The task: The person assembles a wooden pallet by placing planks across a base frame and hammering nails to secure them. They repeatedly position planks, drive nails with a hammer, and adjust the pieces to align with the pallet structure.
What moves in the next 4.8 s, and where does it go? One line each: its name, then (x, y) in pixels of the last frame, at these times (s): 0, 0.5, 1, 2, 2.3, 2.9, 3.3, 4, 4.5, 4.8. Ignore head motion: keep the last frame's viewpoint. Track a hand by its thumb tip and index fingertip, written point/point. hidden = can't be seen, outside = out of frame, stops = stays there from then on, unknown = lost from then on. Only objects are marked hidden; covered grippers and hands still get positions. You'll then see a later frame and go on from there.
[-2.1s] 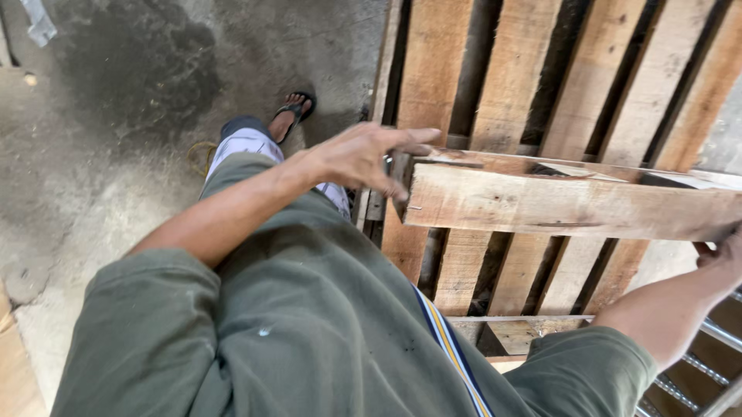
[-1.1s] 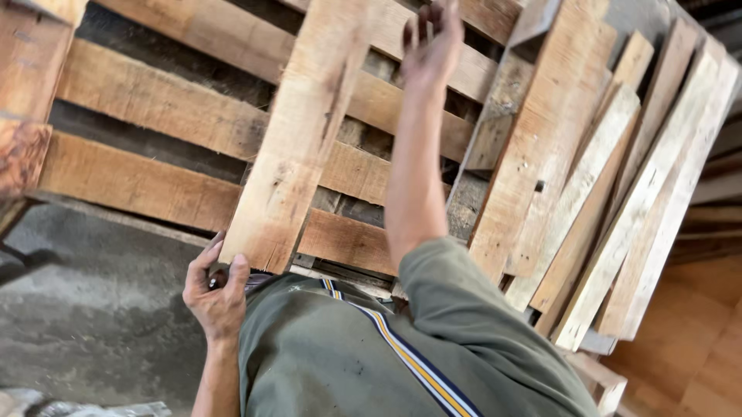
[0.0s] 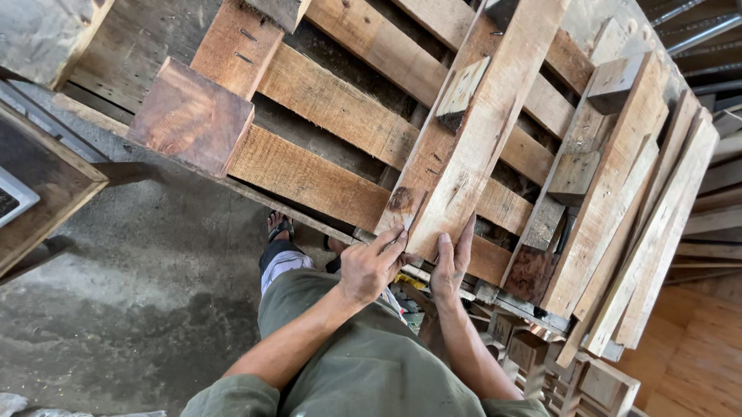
long pale wooden plank: (496, 110) (498, 126) (489, 124) (520, 133) (518, 140) (513, 145) (510, 132) (505, 139) (471, 153) (464, 164)
bunch of dark nails: hidden hidden hidden (403, 260) (381, 254) (375, 278) (396, 253) (403, 246) (390, 242) (392, 245)
left hand: (412, 257)/(405, 236) (412, 252)/(411, 236) (414, 260)/(412, 229) (424, 260)/(415, 228) (402, 255)/(396, 227) (391, 284)/(394, 249) (419, 254)/(413, 224) (426, 249)/(417, 220) (411, 244)/(407, 214) (415, 245)/(414, 216)
right hand: (446, 236)/(472, 212) (454, 242)/(478, 218) (443, 241)/(473, 216) (437, 278)/(474, 233) (479, 284)/(499, 237) (496, 263)/(487, 211) (446, 243)/(483, 211) (432, 270)/(460, 249) (418, 260)/(447, 246) (418, 257)/(445, 245)

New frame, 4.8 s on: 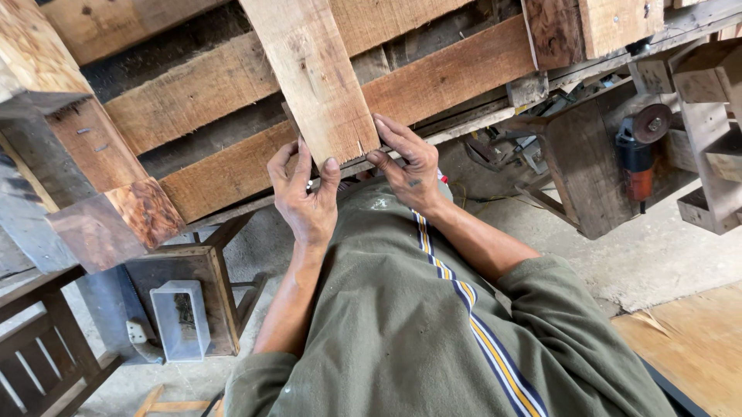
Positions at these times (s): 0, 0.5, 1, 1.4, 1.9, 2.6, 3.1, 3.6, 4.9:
long pale wooden plank: (292, 25) (306, 48) (296, 36) (277, 31) (286, 32) (282, 23) (246, 1) stops
bunch of dark nails: (311, 185) (311, 185) (317, 191) (322, 196) (323, 195) (305, 224) (295, 240) (308, 235) (269, 154)
left hand: (336, 159)/(306, 138) (339, 163)/(305, 138) (336, 163)/(322, 144) (323, 162)/(315, 148) (325, 161)/(316, 149) (317, 155)/(310, 143) (275, 238)/(273, 225) (292, 233)/(286, 229) (283, 139)/(274, 132)
right hand: (369, 154)/(374, 121) (370, 146)/(372, 126) (379, 140)/(375, 120) (373, 145)/(368, 124) (373, 144)/(369, 125) (371, 148)/(362, 124) outside outside (482, 156)/(485, 137)

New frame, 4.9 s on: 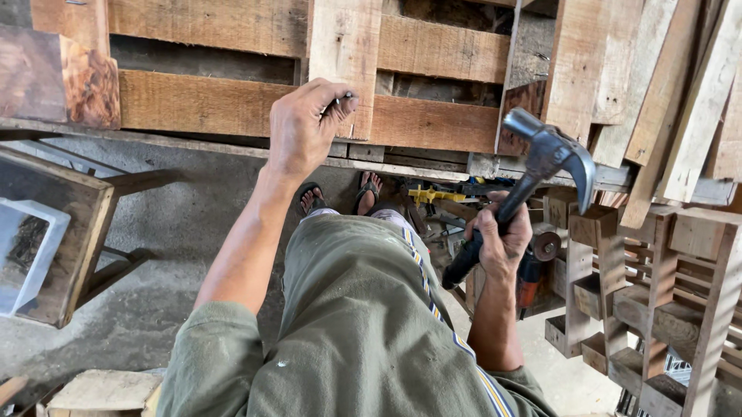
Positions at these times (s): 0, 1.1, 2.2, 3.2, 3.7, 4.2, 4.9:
long pale wooden plank: (345, 23) (345, 23) (333, 15) (356, 21) outside outside (373, 17)
claw hammer with black handle: (522, 188) (459, 148) (454, 176) (526, 140) (524, 132) (613, 162) (537, 176)
bunch of dark nails: (333, 105) (349, 109) (288, 27) hidden hidden hidden hidden
left hand: (355, 101)/(350, 91) (357, 106)/(361, 97) (327, 26)/outside (345, 26)/(339, 25) (343, 35)/(332, 28) (346, 37)/(317, 25) (347, 42)/(326, 33)
right hand: (484, 210)/(492, 197) (450, 189)/(466, 135) (447, 196)/(462, 149) (510, 190)/(544, 135) (513, 170)/(507, 137) (551, 220)/(536, 170) (522, 202)/(490, 187)

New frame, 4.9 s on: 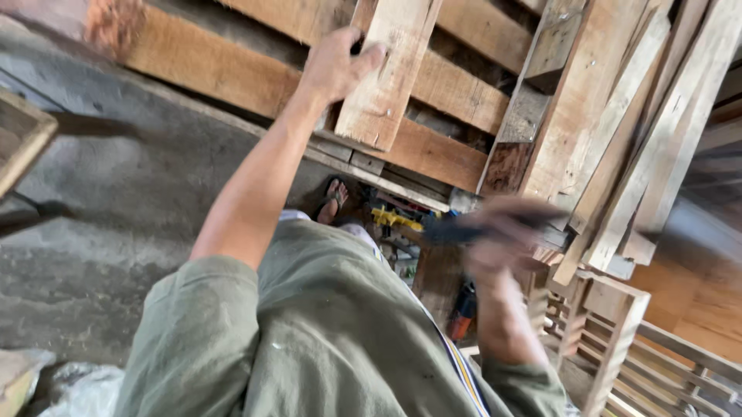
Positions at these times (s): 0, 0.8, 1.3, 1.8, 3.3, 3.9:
long pale wooden plank: (400, 32) (392, 20) (386, 19) (385, 23) outside outside
claw hammer with black handle: (562, 226) (621, 223) (612, 219) (556, 186) (433, 149) (413, 158)
left hand: (385, 50)/(360, 32) (384, 44)/(353, 21) (374, 49)/(359, 33) (372, 46)/(354, 31) (357, 30)/(328, 7) (341, 38)/(331, 30)
right hand: (544, 245)/(515, 226) (589, 255)/(586, 216) (591, 261)/(565, 217) (532, 244)/(527, 211) (432, 174)/(433, 185) (409, 175)/(424, 174)

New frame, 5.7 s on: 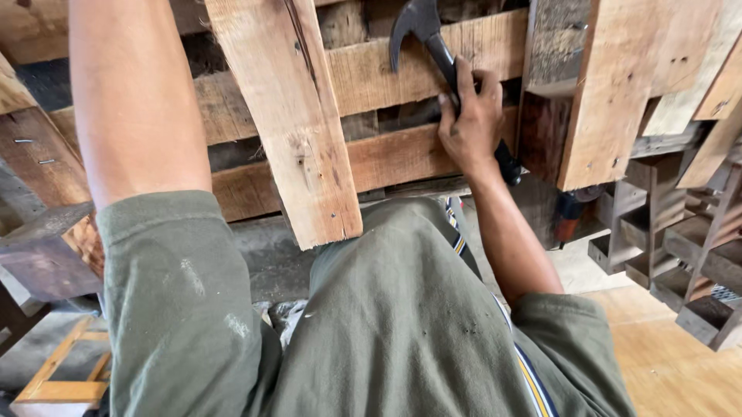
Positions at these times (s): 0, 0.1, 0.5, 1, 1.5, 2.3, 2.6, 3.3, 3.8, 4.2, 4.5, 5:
long pale wooden plank: hidden hidden hidden (268, 3) outside outside (262, 6) outside outside stops
claw hammer with black handle: (453, 79) (450, 91) (448, 90) (449, 113) (455, 117) (455, 128) (455, 128) (455, 128) (455, 128) (455, 128) (447, 124) (440, 152)
right hand: (447, 99)/(462, 61) (444, 103)/(457, 69) (439, 102)/(452, 67) (449, 127)/(463, 94) (449, 133)/(471, 93) (264, 95)/(255, 11) (266, 96)/(259, 12) (269, 100)/(259, 16) (270, 99)/(260, 13) (356, 88)/(372, 23) (435, 124)/(452, 93) (442, 126)/(440, 108)

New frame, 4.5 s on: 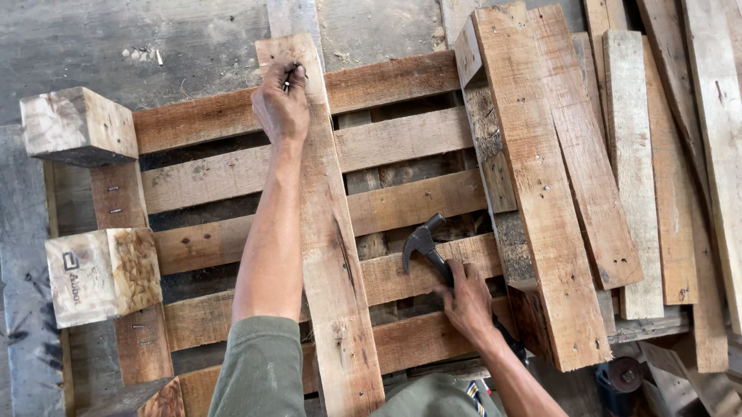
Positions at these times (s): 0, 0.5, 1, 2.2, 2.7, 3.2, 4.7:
claw hammer with black handle: (452, 284) (451, 307) (460, 304) (370, 107) (424, 141) (370, 85) (354, 113)
bunch of dark nails: (289, 80) (287, 69) (287, 61) (293, 65) hidden hidden hidden
single steel nail: (297, 67) (293, 55) (292, 46) (302, 54) (304, 54) (304, 54) hidden
left hand: (298, 68)/(299, 68) (295, 53)/(297, 55) (295, 51)/(296, 49) (300, 57)/(299, 50) (291, 80)/(261, 73) (285, 86)/(261, 87) (278, 85)/(255, 84)
right hand: (441, 284)/(449, 260) (446, 284)/(444, 272) (449, 308)/(460, 274) (364, 114)/(365, 50) (416, 154)/(432, 99) (360, 103)/(358, 49) (349, 127)/(357, 118)

